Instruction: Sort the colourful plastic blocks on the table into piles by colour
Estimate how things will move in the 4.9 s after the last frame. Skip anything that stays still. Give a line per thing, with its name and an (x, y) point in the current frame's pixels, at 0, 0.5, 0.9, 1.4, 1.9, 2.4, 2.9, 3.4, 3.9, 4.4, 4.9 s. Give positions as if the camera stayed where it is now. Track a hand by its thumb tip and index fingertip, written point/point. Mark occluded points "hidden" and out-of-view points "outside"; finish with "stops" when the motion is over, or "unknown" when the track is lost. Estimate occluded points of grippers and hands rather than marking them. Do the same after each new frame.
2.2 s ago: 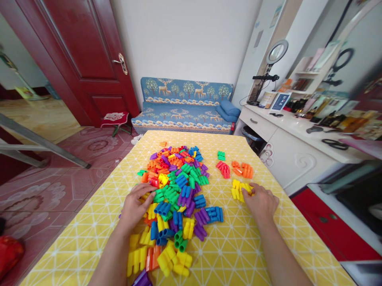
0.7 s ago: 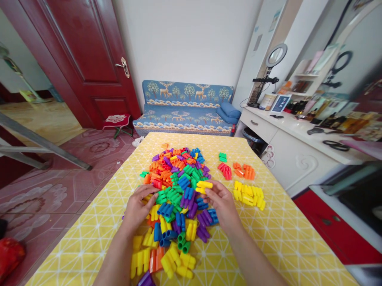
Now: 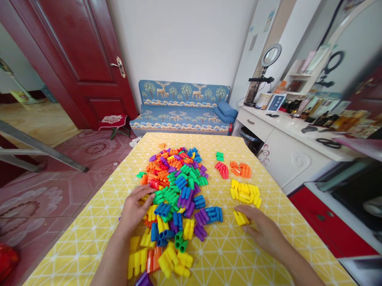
yellow plastic block: (241, 218) (254, 188) stops
yellow plastic block: (162, 224) (162, 224) (162, 224) (162, 224) (162, 224) (163, 224) (165, 223) (230, 205) (230, 207) (238, 185) (237, 188)
right hand: (247, 225)/(236, 209) (259, 191)/(254, 181) (259, 193)/(252, 183) (205, 197)/(197, 191) (172, 227)/(159, 228) (165, 226)/(152, 226) (166, 227)/(166, 218) (228, 206)/(235, 209) (233, 209)/(226, 198) (237, 186)/(234, 181) (230, 188)/(227, 183)

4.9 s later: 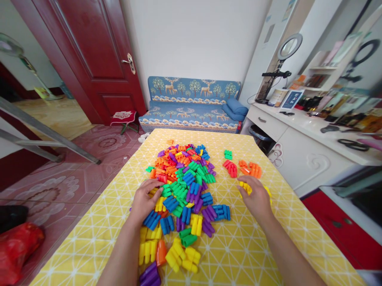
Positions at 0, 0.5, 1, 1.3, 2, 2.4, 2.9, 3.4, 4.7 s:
yellow plastic block: (196, 225) (194, 231) (233, 209) (247, 215) (253, 185) (250, 188) (253, 186) stops
yellow plastic block: (173, 261) (173, 261) (173, 261) (173, 261) (173, 261) (173, 261) (173, 261) (184, 249) (246, 222)
right hand: (239, 187)/(236, 182) (196, 229)/(188, 228) (232, 211)/(230, 204) (248, 214)/(248, 208) (255, 188)/(251, 179) (242, 188)/(240, 181) (177, 280)/(170, 248) (188, 261)/(179, 242) (254, 234)/(240, 213)

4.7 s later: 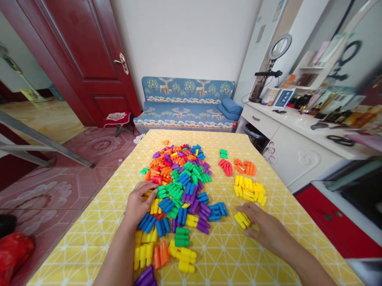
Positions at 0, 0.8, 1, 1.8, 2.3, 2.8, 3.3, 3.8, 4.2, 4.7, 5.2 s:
yellow plastic block: (242, 220) (259, 185) stops
yellow plastic block: (187, 261) (187, 261) (187, 261) (183, 258) (206, 246) (201, 254) (208, 263) (223, 236) (244, 189) stops
right hand: (249, 231)/(235, 212) (258, 188)/(257, 179) (258, 187)/(258, 179) (184, 272)/(177, 250) (221, 254)/(209, 252) (213, 263)/(201, 254) (220, 279)/(200, 251) (232, 241)/(219, 229) (244, 194)/(241, 185) (242, 193)/(241, 185) (190, 240)/(184, 235)

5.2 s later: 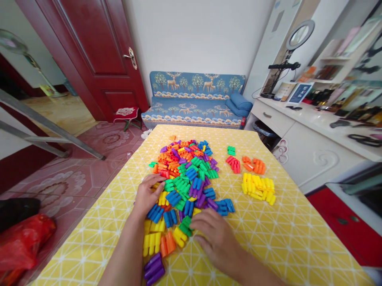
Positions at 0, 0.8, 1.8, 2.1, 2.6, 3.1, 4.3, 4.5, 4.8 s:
yellow plastic block: (152, 244) (150, 245) (262, 199) (266, 192) stops
yellow plastic block: (180, 237) (180, 237) (180, 237) (180, 237) (180, 237) (177, 238) (278, 190) (281, 194) (274, 194)
left hand: (164, 183)/(166, 180) (164, 182)/(166, 180) (165, 182)/(166, 179) (164, 182)/(166, 179) (165, 183)/(167, 179) (166, 184)/(167, 179) (198, 180)/(196, 165) (199, 182)/(199, 169) (198, 182)/(198, 169)
right hand: (197, 232)/(192, 227) (156, 247)/(153, 241) (259, 203)/(260, 196) (264, 195)/(262, 189) (244, 199)/(241, 195) (174, 251)/(171, 234) (276, 190)/(281, 185) (281, 193)/(284, 190) (275, 194)/(276, 190)

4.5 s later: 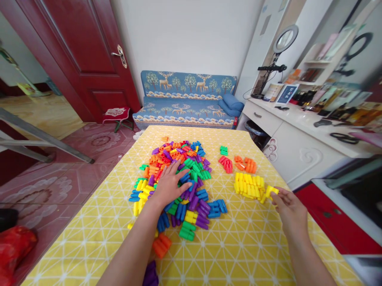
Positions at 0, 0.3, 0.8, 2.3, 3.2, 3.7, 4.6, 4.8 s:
yellow plastic block: (271, 192) (264, 192) (261, 194) (261, 196) (261, 196) hidden hidden hidden
yellow plastic block: (191, 217) (191, 217) (191, 217) (191, 217) (203, 212) (257, 184) stops
left hand: (191, 184)/(191, 171) (190, 184)/(190, 171) (190, 184)/(190, 172) (178, 182)/(180, 173) (174, 188)/(178, 181) stops
right hand: (270, 191)/(274, 188) (265, 192)/(266, 189) (265, 192)/(267, 188) (221, 211)/(215, 208) (209, 215)/(202, 202) (259, 185)/(257, 180) (251, 186)/(249, 181) (212, 212)/(207, 208)

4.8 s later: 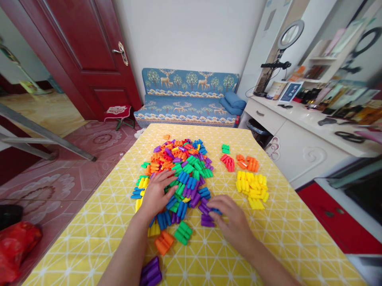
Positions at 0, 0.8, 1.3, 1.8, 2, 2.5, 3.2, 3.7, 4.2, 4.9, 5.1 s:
yellow plastic block: (154, 229) (150, 233) (147, 236) (263, 183) (271, 190) (265, 193) (265, 195) (266, 199) (268, 202) stops
left hand: (176, 186)/(179, 180) (178, 188)/(180, 178) (177, 189)/(178, 178) (178, 189)/(178, 178) (178, 188)/(178, 178) (178, 189)/(178, 178) (177, 189)/(178, 178) (177, 189)/(177, 178) (177, 189)/(178, 180) (150, 180)/(153, 174) (167, 182)/(169, 179)
right hand: (214, 210)/(209, 206) (151, 241)/(150, 232) (157, 235)/(154, 234) (270, 182)/(269, 177) (277, 187)/(276, 181) (270, 190)/(270, 187) (270, 191)/(270, 189) (271, 192)/(271, 192) (276, 192)/(276, 192) (255, 192)/(252, 190) (220, 198)/(215, 194)

